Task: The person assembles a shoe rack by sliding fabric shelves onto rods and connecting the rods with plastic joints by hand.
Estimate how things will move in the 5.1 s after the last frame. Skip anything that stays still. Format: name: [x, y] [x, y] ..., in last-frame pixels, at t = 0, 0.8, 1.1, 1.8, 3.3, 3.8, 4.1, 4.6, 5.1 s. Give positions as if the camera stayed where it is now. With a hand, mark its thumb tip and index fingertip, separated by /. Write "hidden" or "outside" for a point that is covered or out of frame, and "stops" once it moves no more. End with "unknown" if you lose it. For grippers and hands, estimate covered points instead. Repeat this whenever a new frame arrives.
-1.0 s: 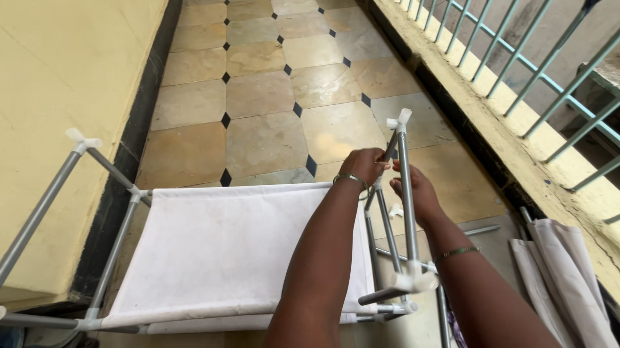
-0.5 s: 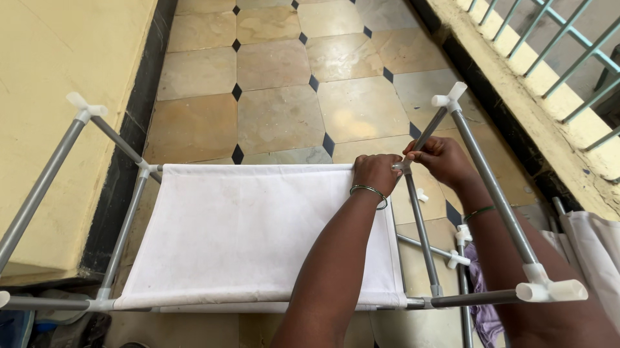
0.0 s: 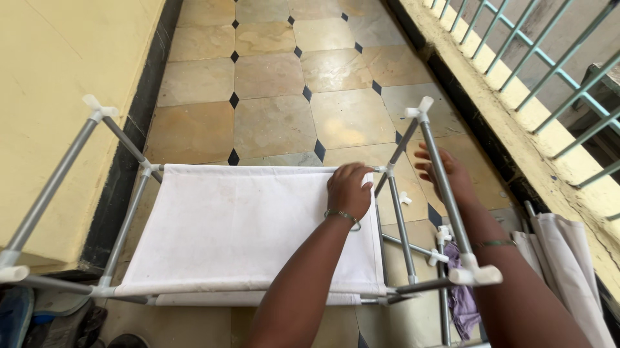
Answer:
left hand: [368, 186]/[371, 172] [392, 279]/[389, 262] [393, 272]/[391, 259] [392, 268]/[391, 257] [421, 156]/[394, 144] [411, 161]/[387, 136] [411, 158]/[380, 133] [416, 163]/[386, 138] [413, 191]/[385, 161]
right hand: [425, 164]/[422, 146] [402, 273]/[392, 261] [413, 252]/[405, 245] [411, 251]/[412, 246] [404, 249]/[403, 243] [398, 251]/[399, 246] [397, 250]/[399, 244] [400, 260]/[403, 232] [390, 249]/[394, 244]

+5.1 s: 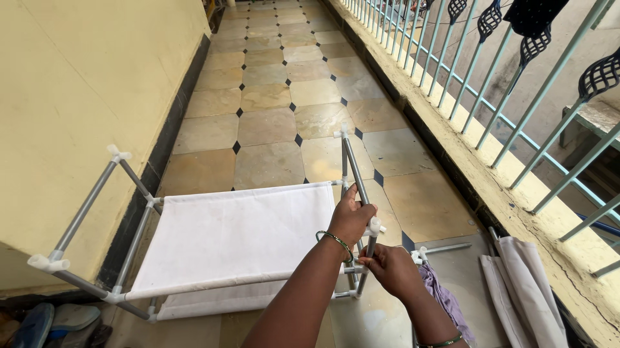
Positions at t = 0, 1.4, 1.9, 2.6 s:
shoe rack with grey rods and white fabric shelves: [244, 237] [236, 239] [239, 240] [232, 242]
folded off-white fabric shelves: [519, 288] [519, 288] [519, 288] [559, 314]
left hand: [374, 208]/[355, 185] [375, 209]/[366, 189] [366, 211]/[370, 196] [348, 220]/[336, 192]
right hand: [359, 259]/[364, 256] [358, 255]/[365, 250] [453, 249]/[463, 243] [567, 286]/[575, 281]

